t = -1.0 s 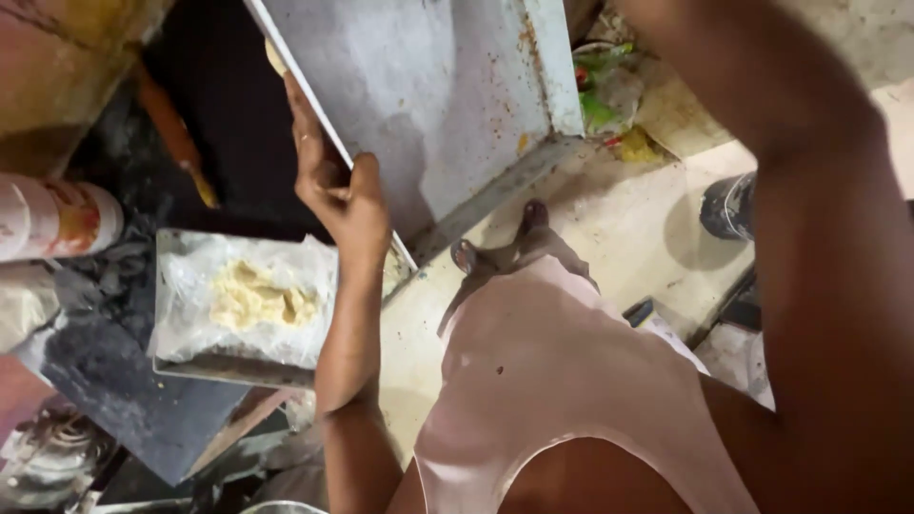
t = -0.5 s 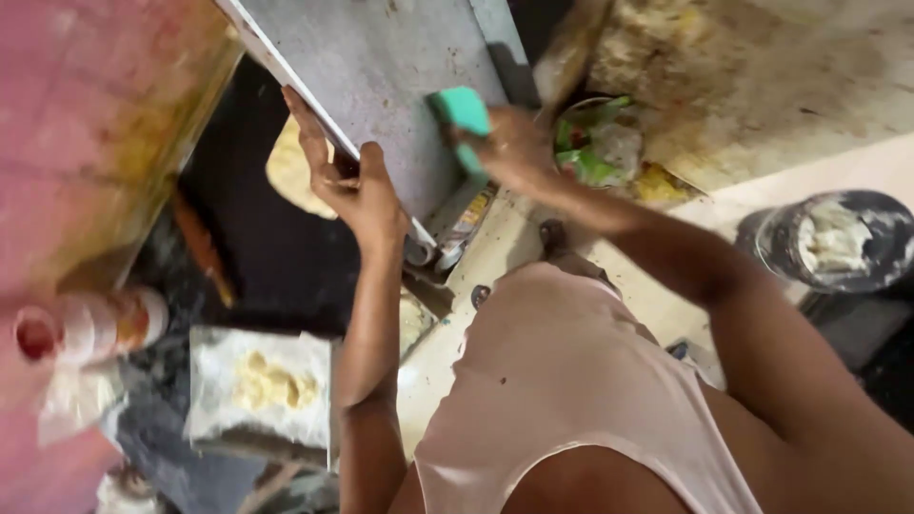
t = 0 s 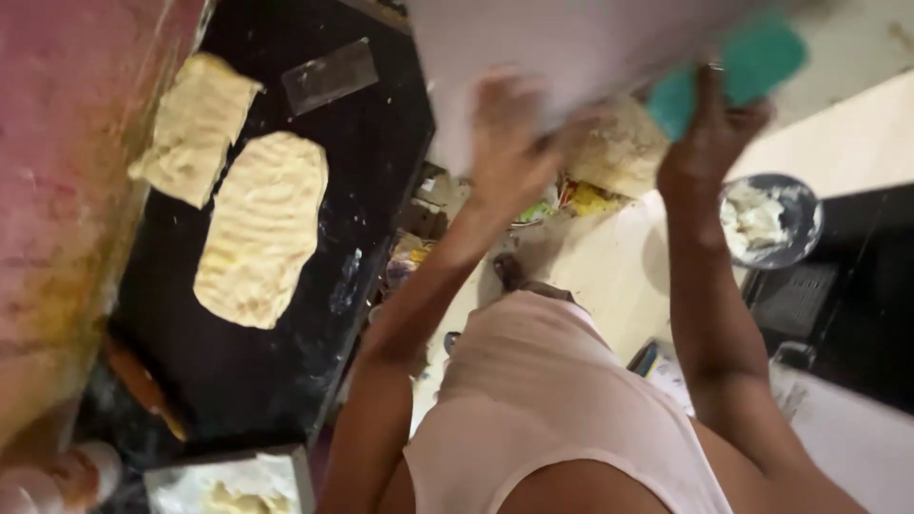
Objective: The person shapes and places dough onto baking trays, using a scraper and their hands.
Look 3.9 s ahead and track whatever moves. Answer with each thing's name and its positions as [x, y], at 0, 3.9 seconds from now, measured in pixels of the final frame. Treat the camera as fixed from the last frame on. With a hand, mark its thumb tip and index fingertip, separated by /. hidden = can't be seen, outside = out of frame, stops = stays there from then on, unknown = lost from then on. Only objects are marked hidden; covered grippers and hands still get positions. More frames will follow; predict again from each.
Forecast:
rectangular metal baking tray: [571, 43] [206, 415]
green plastic scraper: [728, 74] outside
left hand: [573, 122]/[546, 83] [374, 250]/[346, 245]

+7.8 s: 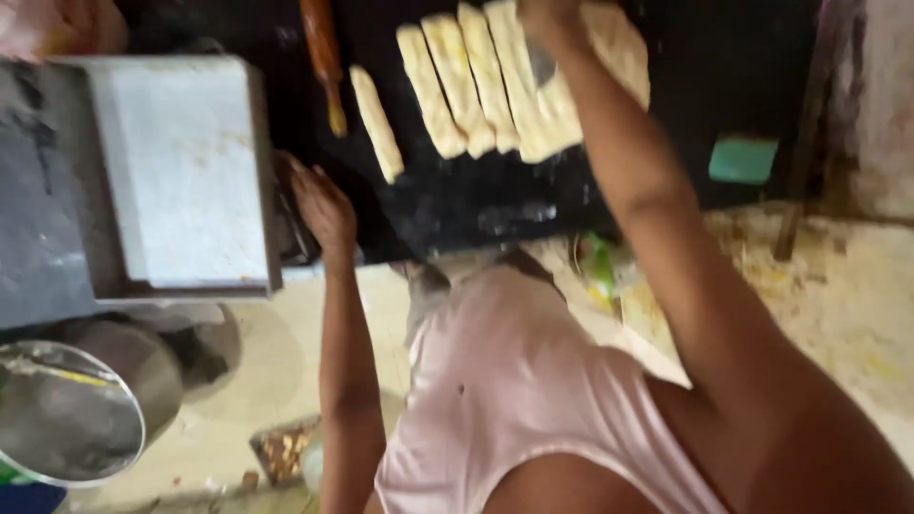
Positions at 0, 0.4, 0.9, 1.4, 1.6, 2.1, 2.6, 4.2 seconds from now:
flat metal dough scraper: [541, 60] [543, 50] [556, 94] [587, 122] [581, 79] [603, 103] [572, 3] [572, 3]
wooden rolling pin: [321, 46] [321, 46] [320, 2] [245, 24] [244, 33] [244, 33] hidden hidden
long dough strip: [376, 123] [376, 123] [376, 123] [376, 123] [376, 123] [376, 123] [396, 133] [242, 215]
left hand: [317, 175]/[285, 160] [264, 156]/[222, 146] [340, 71]/[294, 43] [263, 114]/[224, 81] [316, 154]/[279, 124] [333, 178]/[295, 162] [409, 151]/[393, 155] [255, 127]/[254, 128]
right hand: [524, 26]/[526, 19] [537, 29]/[542, 11] [562, 34]/[573, 6] [584, 43]/[585, 24] [599, 44]/[603, 26] [611, 34]/outside [387, 99]/[385, 53] [334, 266]/[347, 249]

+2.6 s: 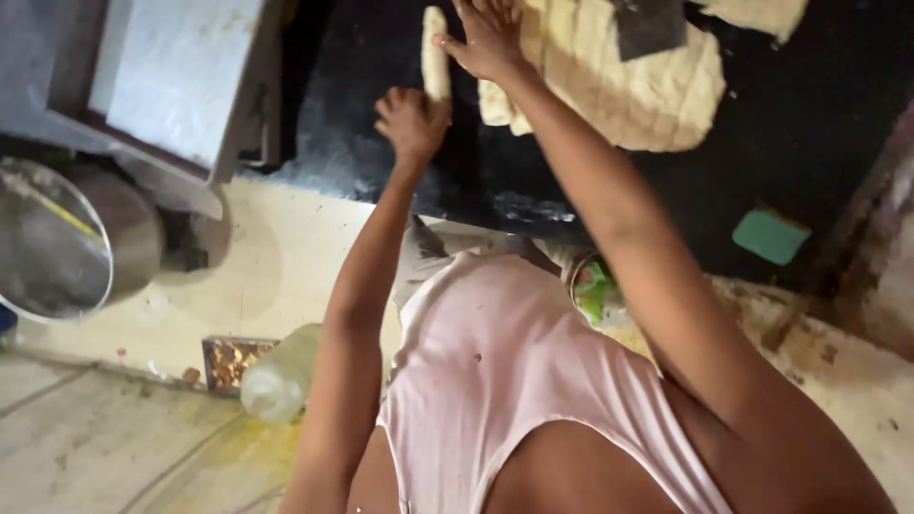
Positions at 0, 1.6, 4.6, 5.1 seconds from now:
flat metal dough scraper: [650, 26] [650, 26] [364, 126] [370, 112]
long dough strip: [436, 57] [233, 61] [158, 130] [181, 124]
left hand: [440, 104]/[423, 103] [296, 2]/[294, 3] [277, 129]/[227, 95] [274, 137]/[234, 98]
right hand: [438, 44]/outside [324, 182]/[343, 170] [291, 81]/[307, 57] unknown

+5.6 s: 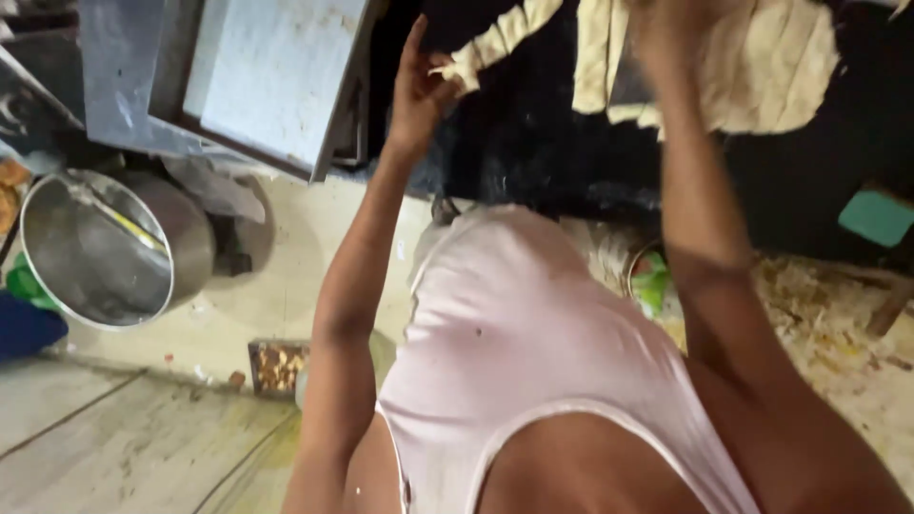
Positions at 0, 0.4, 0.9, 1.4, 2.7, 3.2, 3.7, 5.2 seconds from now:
flat metal dough scraper: [633, 69] [711, 124] stops
long dough strip: [503, 36] [525, 84] stops
small dough piece: [454, 71] [476, 33] [435, 29] [419, 53] [225, 129] stops
small dough piece: hidden hidden hidden hidden hidden [479, 98] [476, 103] [458, 99]
left hand: [454, 90]/[420, 29] [462, 42]/[474, 26] [440, 42]/[434, 22] [414, 65]/[402, 32] [225, 175]/[183, 142] [367, 127]/[367, 100] [478, 106]/[485, 90] [456, 108]/[457, 92]
right hand: [591, 4]/outside [488, 66]/[481, 51] [527, 78]/[519, 61] [435, 90]/[426, 76] [242, 117]/[234, 94] [482, 108]/[471, 91] [605, 128]/[611, 110] [509, 140]/[502, 123]

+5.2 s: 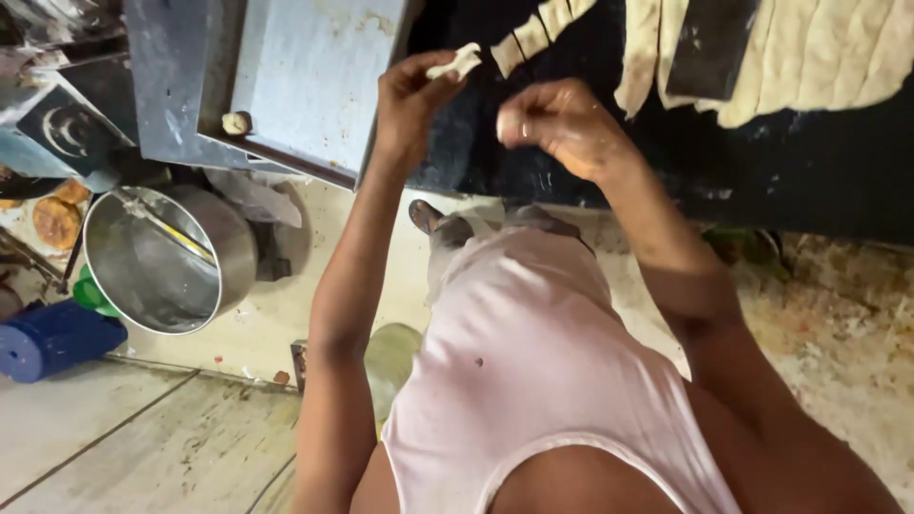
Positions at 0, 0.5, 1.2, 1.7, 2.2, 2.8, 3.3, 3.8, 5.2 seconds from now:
small dough piece: [457, 63] [380, 94] [271, 165] stops
small dough piece: hidden hidden hidden [574, 71] [523, 68] [552, 57] [475, 77] [335, 119] [301, 177]
left hand: [454, 75]/[454, 56] [378, 102]/[387, 71] [235, 185]/[205, 160] [384, 125]/[367, 89] [523, 76]/[524, 59] [537, 65]/[548, 42] [461, 81]/[474, 63] [344, 135]/[332, 92] [439, 119]/[443, 94]
right hand: [511, 107]/[503, 89] [395, 126]/[378, 112] [329, 113]/[313, 96] [571, 52]/[577, 38] unknown

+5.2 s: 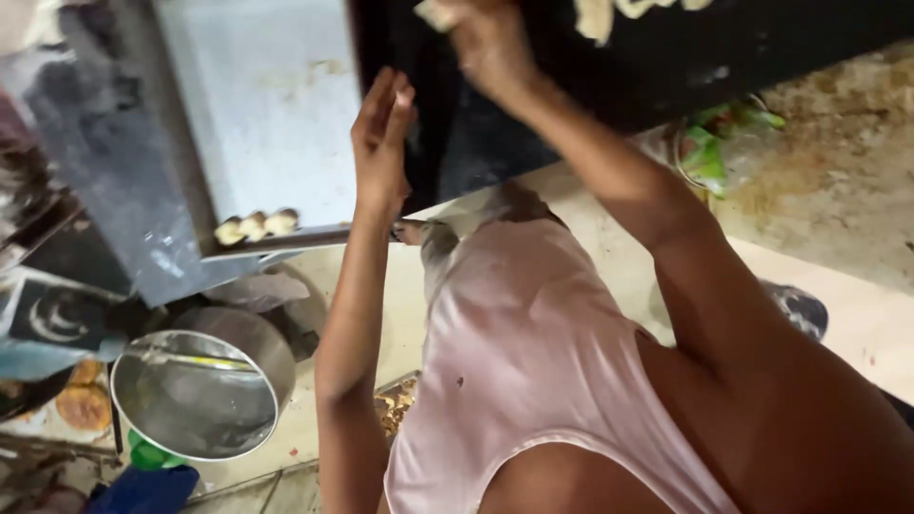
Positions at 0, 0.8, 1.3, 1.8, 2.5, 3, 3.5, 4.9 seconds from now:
small dough piece: [437, 13] [523, 47] [497, 41] [428, 79] [335, 215] [328, 206] [321, 197] [321, 197]
small dough piece: hidden hidden hidden hidden [484, 65] [475, 52] [468, 40] [418, 59]
left hand: [392, 99]/[386, 76] [505, 58]/[505, 32] [484, 61]/[490, 32] [434, 100]/[422, 80] [281, 223]/[283, 200] [352, 215]/[350, 204] [450, 71]/[433, 34] [436, 92]/[419, 66]
right hand: [448, 50]/[432, 45] [537, 54]/[540, 12] [506, 48]/[500, 26] [474, 99]/[458, 54] [349, 212]/[334, 198] [447, 93]/[442, 89] [478, 32]/[473, 26] [480, 81]/[469, 39]

